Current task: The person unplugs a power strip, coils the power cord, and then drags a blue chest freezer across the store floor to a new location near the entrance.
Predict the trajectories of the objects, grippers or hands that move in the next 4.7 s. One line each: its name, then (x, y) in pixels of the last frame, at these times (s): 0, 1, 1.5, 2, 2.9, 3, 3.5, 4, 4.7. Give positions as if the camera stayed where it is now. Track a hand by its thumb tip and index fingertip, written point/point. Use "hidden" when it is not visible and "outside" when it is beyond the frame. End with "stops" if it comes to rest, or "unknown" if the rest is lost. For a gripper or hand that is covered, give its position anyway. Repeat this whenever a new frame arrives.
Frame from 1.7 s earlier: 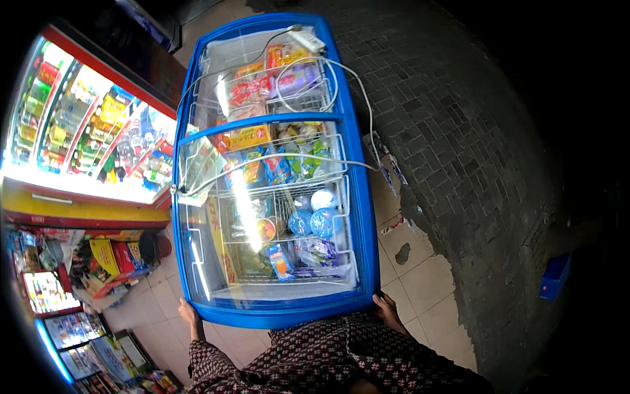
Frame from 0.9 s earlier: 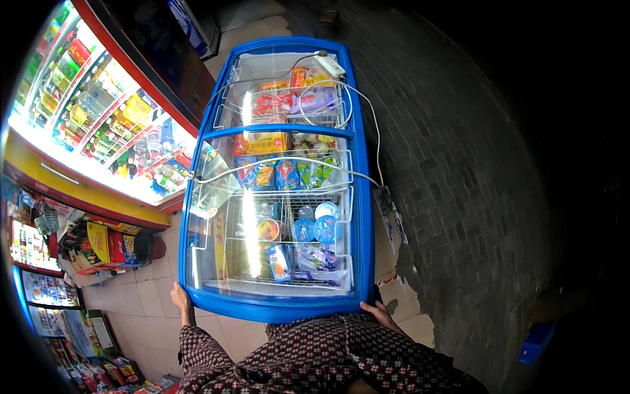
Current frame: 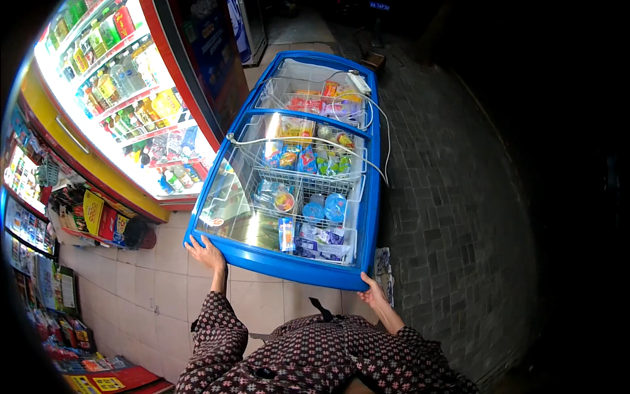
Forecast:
blue chest freezer: (295, 165) (304, 125) (295, 126) (296, 128) (294, 118) (296, 117) (290, 122) (291, 128) (305, 129)
right hand: (362, 274)/(361, 282) (367, 180)/(367, 197) (357, 169)/(357, 183) (355, 177)/(354, 189) (344, 155)/(341, 166) (344, 154)/(341, 166) (341, 170)/(341, 182) (336, 179)/(333, 199) (336, 181)/(335, 201)

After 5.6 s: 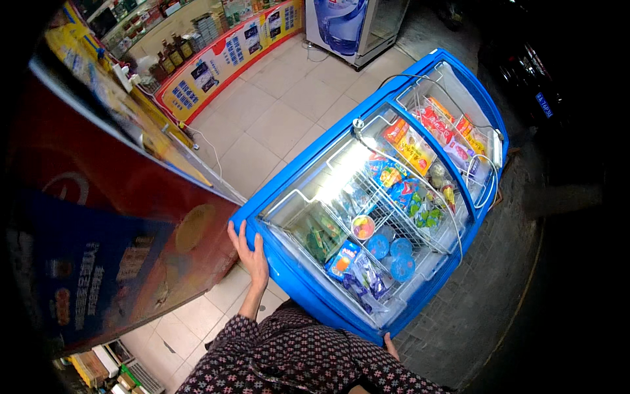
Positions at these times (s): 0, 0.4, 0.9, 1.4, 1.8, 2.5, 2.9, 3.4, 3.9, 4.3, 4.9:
blue chest freezer: (386, 195) (385, 195) (386, 185) (394, 182) (382, 164) (386, 138) stops
small wooden chair: (500, 202) (500, 202) (500, 202) (500, 202) (500, 202) (500, 202) (500, 202) (502, 188) (498, 195) (514, 209) (522, 218)
left hand: (258, 235)/(244, 222) (257, 237)/(244, 223) (253, 233)/(244, 220) (254, 210)/(246, 197) (275, 244)/(255, 232) (350, 202)/(334, 193) (527, 219)/(533, 207) (504, 174)/(505, 165) (504, 182)/(499, 175) (529, 217)/(526, 210) (537, 216)/(537, 210)
right hand: (390, 329)/(385, 344) (387, 334)/(379, 335) (381, 336)/(375, 334) (367, 334)/(361, 323) (378, 344)/(372, 330) (457, 315)/(449, 320) (468, 315)/(464, 312) (504, 274)/(502, 273) (520, 258)/(517, 257) (538, 211)/(541, 201) (547, 223)/(545, 217)

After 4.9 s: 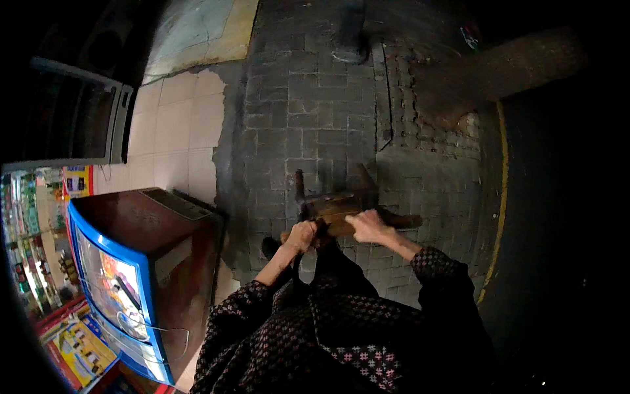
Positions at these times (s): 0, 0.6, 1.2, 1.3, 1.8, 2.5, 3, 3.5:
blue chest freezer: (138, 281) (138, 281) (138, 281) (138, 281) (134, 282) (132, 285) (129, 282) (123, 279)
small wooden chair: (340, 212) (349, 178) (320, 192) stops
left hand: (311, 242)/(308, 230) (235, 268)/(231, 263) (151, 254)/(142, 251) (131, 249)/(120, 248) (125, 240)/(111, 251) (130, 240)/(118, 255) (117, 235)/(113, 252) (109, 233)/(105, 250)
right hand: (355, 231)/(347, 221) (359, 143)/(362, 124) (240, 186)/(235, 171) (224, 191)/(220, 177) (123, 182)/(122, 174) (84, 211)/(79, 222) (82, 209)/(80, 218) (76, 212)/(75, 219)

